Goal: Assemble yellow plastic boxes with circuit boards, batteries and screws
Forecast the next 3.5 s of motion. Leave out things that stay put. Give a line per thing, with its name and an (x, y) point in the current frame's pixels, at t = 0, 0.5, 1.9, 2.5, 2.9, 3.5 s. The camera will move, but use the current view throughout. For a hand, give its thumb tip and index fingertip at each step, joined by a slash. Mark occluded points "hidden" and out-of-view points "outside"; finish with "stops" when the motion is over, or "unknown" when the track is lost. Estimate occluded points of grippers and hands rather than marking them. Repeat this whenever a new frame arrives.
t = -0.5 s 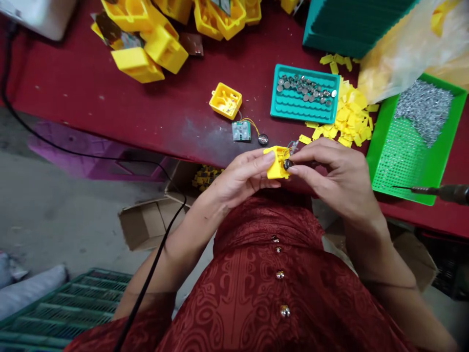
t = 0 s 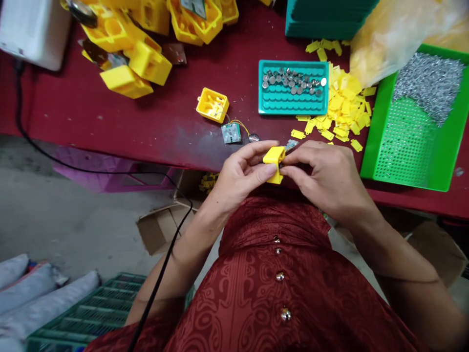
yellow plastic box: (274, 163) (276, 160) (244, 166) (237, 163) (240, 164) (251, 165)
small circuit board with wired buzzer: (291, 147) (296, 148) (273, 170) (263, 153) (249, 175) (251, 176)
left hand: (284, 166)/(278, 147) (281, 153)/(284, 142) (263, 172)/(253, 151) (251, 172)/(244, 147) (243, 154)/(250, 149) (260, 169)/(260, 150)
right hand: (283, 166)/(280, 171) (286, 162)/(280, 165) (270, 164)/(271, 157) (256, 165)/(272, 158) (256, 177)/(247, 179) (263, 173)/(249, 177)

